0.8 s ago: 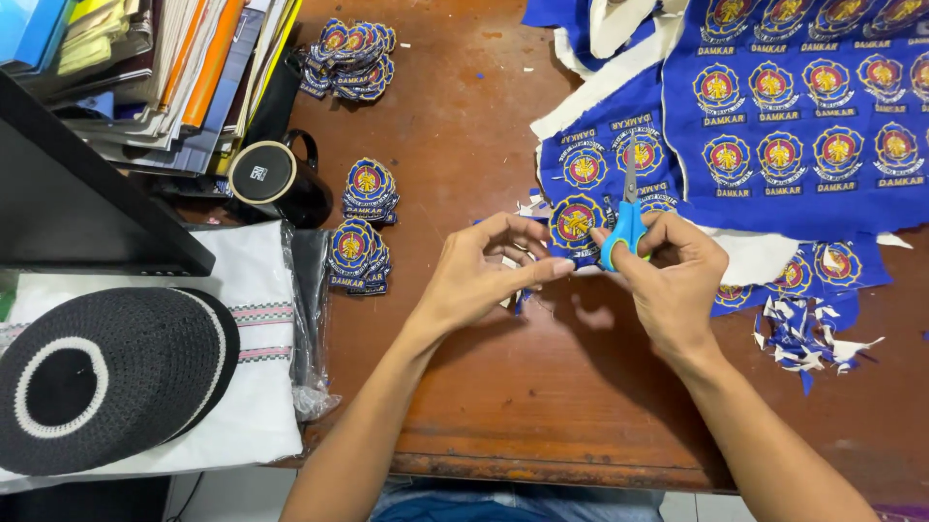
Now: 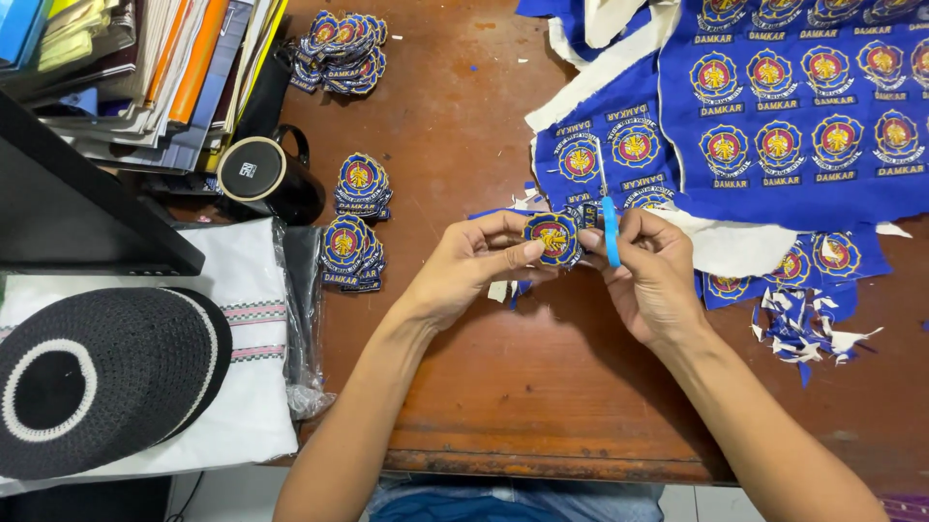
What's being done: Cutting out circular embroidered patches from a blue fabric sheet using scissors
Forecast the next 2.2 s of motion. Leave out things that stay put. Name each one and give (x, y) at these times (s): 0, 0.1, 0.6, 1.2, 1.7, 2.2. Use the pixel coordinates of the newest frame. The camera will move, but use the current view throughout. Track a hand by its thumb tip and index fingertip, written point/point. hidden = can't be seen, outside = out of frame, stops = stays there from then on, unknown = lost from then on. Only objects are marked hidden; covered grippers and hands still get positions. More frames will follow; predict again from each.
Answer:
blue-handled scissors: (608, 215) (612, 213) (580, 237) (547, 244) stops
cut-out round embroidered patch: (556, 236) (557, 240) (511, 215) (484, 206) stops
left hand: (546, 248)/(550, 235) (548, 257)/(546, 211) (515, 222)/(507, 200) (490, 210)/(476, 181) stops
right hand: (582, 236)/(619, 257) (584, 234)/(621, 255) (557, 261)/(574, 254) (548, 272)/(587, 256) (554, 277)/(584, 264) (554, 279)/(583, 266)

